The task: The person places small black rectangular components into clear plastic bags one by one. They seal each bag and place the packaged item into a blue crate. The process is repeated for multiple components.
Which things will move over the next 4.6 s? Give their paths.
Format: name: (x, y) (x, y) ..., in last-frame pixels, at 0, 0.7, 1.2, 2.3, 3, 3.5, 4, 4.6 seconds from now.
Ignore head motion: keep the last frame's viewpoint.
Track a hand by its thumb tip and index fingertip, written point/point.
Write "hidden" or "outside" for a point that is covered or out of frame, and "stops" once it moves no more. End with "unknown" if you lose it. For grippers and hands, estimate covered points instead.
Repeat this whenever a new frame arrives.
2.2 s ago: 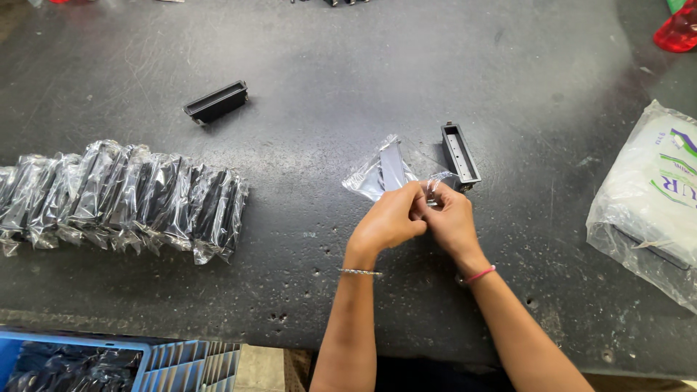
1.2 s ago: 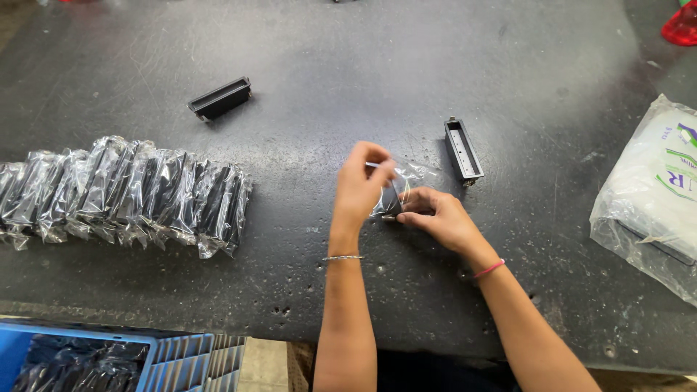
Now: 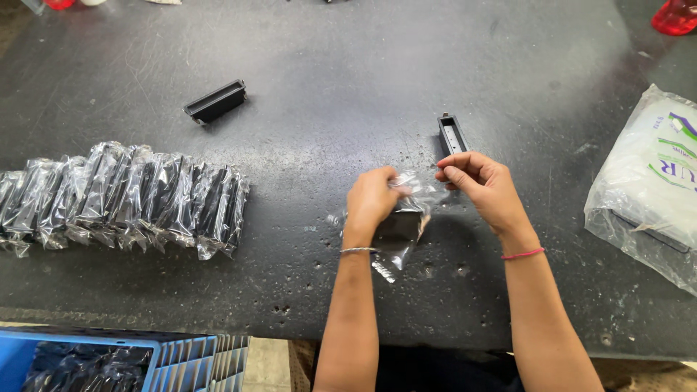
black component in clear plastic bag: (401, 223) (401, 182) (423, 168) (423, 180) (414, 167) (420, 177) (421, 180) (444, 179)
left hand: (407, 192)/(393, 183) (369, 140)/(362, 140) (415, 178)/(405, 156) (424, 173)/(419, 140) (424, 167)/(416, 144) (424, 179)/(412, 160) (426, 182)/(418, 166) (440, 185)/(453, 160)
right hand: (449, 171)/(441, 166) (419, 185)/(416, 170) (440, 171)/(439, 158) (428, 188)/(424, 169) (430, 182)/(446, 136) (483, 156)/(473, 152) (452, 170)/(443, 155) (467, 162)/(465, 150)

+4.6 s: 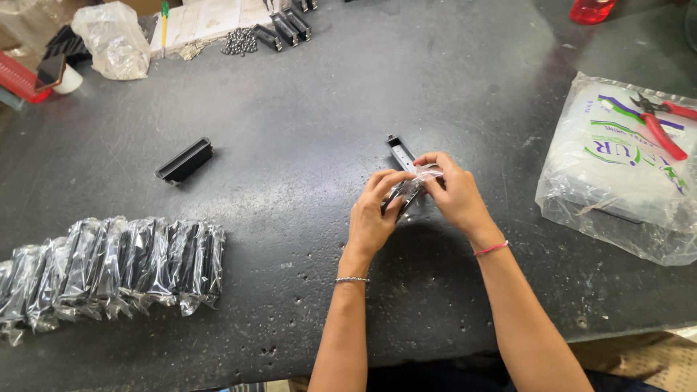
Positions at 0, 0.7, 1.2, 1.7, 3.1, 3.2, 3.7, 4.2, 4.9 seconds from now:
black component in clear plastic bag: (404, 194) (406, 192) (410, 195) (411, 195) (403, 174) (371, 163) (194, 250) (210, 261) (210, 261)
black rectangular component: (404, 158) (404, 158) (404, 158) (404, 158) (404, 158) (404, 158) (404, 158) (404, 158) (423, 156)
left hand: (401, 200)/(406, 175) (394, 201)/(409, 174) (403, 202)/(411, 171) (403, 197)/(414, 185) (407, 176)/(388, 150) (375, 163)/(367, 147) (189, 215)/(185, 200) (196, 214)/(180, 188) (379, 191)/(370, 170)
right hand: (423, 174)/(419, 163) (432, 173)/(418, 173) (428, 182)/(419, 172) (423, 177)/(417, 170) (425, 169)/(424, 160) (434, 165)/(429, 143) (459, 142)/(456, 134) (444, 154)/(448, 144) (427, 174)/(445, 148)

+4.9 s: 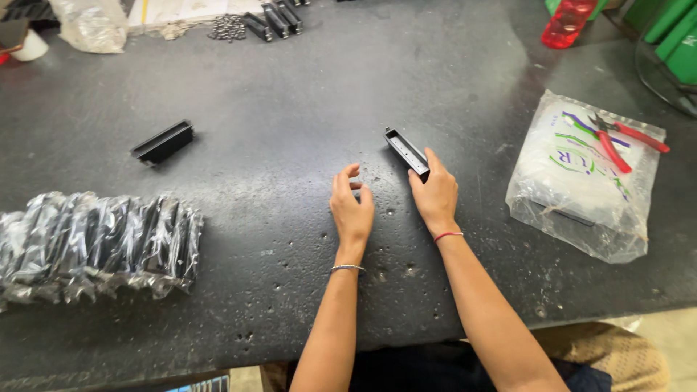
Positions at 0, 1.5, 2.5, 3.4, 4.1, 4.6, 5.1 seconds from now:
clear plastic bag: hidden hidden (413, 239) (391, 234) (386, 232) stops
left hand: (362, 185)/(355, 164) (371, 180)/(370, 170) (381, 175)/(383, 170) (361, 166)/(365, 179) (358, 167)/(361, 182) (356, 172)/(355, 171) (353, 168)/(352, 169)
right hand: (408, 173)/(427, 148) (571, 204)/(579, 202) (392, 184)/(391, 183) (379, 166)/(383, 180) (375, 167)/(379, 183) (378, 175)/(377, 174) (375, 170)/(378, 177)

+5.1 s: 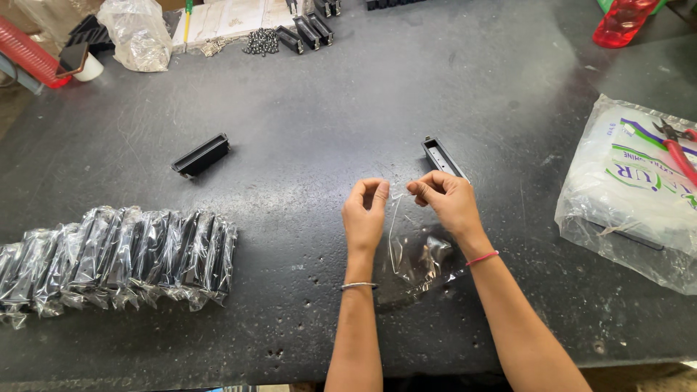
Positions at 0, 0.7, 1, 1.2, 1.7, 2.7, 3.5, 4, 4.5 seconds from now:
clear plastic bag: (418, 250) (406, 263) (389, 255) (382, 245) (419, 181) (469, 178) (371, 194) (361, 197) (357, 197)
left hand: (386, 182)/(385, 183) (379, 188)/(382, 202) (362, 182)/(365, 196) (356, 183)/(359, 195) (402, 192)/(409, 198) (468, 242)/(460, 256) (335, 192)/(331, 186) (319, 204)/(313, 186) (403, 222)/(385, 177)
right hand: (409, 184)/(413, 191) (413, 192)/(410, 202) (429, 185)/(424, 202) (441, 171)/(437, 197) (425, 202)/(411, 176) (433, 170)/(456, 136) (384, 236)/(384, 184) (384, 243)/(383, 193) (396, 227)/(388, 193)

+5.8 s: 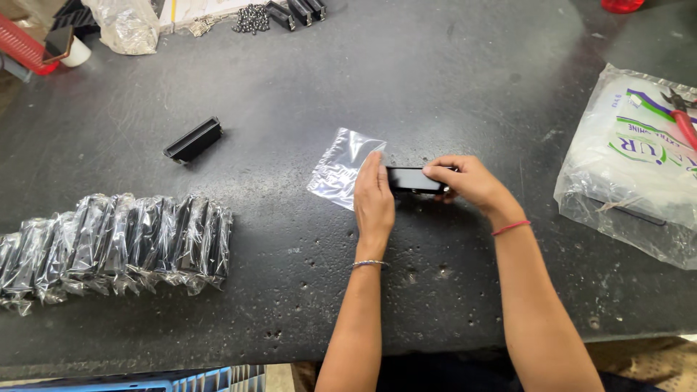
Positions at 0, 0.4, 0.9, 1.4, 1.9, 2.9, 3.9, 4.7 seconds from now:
black rectangular component: (415, 180) (386, 165) (372, 163) (370, 178) (366, 174) (406, 244) (405, 233) (403, 221)
clear plastic bag: (347, 170) (355, 166) (358, 161) (367, 173) (365, 173) (409, 234) (410, 223) (413, 218)
left hand: (380, 166)/(376, 153) (396, 168)/(390, 151) (391, 195)/(380, 174) (419, 197)/(412, 178) (419, 191)/(414, 171) (409, 208)/(384, 178) (398, 194)/(379, 193) (391, 178)/(388, 186)
right hand: (430, 170)/(425, 176) (404, 182)/(391, 172) (401, 172)/(400, 169) (407, 189)/(397, 182) (418, 211)/(400, 191) (434, 219)/(420, 217) (448, 181)/(438, 169) (440, 150)/(436, 154)

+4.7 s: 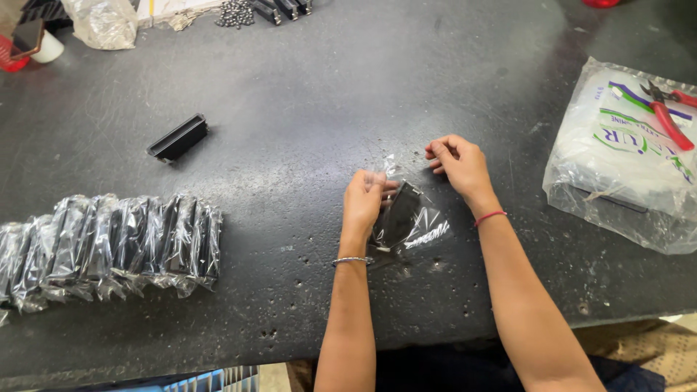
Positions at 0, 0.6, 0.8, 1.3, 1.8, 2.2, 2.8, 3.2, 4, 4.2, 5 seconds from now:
black rectangular component: (396, 216) (386, 186) (388, 184) (401, 176) (395, 186) (397, 189) (402, 179) (397, 197) (382, 177) (394, 176) (381, 176)
clear plastic bag: (405, 212) (381, 179) (378, 179) (396, 164) (390, 178) (395, 187) (402, 174) (397, 193) (388, 172) (399, 172) (386, 166)
left hand: (383, 173)/(380, 181) (357, 155)/(347, 161) (339, 152)/(314, 156) (402, 178)/(382, 163) (371, 158)/(363, 160) (382, 164)/(374, 159) (392, 170)/(382, 140) (397, 171)/(364, 145) (389, 171)/(384, 153) (398, 174)/(395, 154) (388, 167)/(382, 153)
right hand: (431, 143)/(427, 148) (398, 174)/(392, 166) (404, 170)/(398, 164) (423, 157)/(415, 149) (414, 171)/(403, 159) (412, 174)/(401, 163) (414, 169)/(404, 160) (409, 179)/(397, 165) (407, 151)/(411, 147) (424, 139)/(424, 141) (401, 164)/(404, 157)

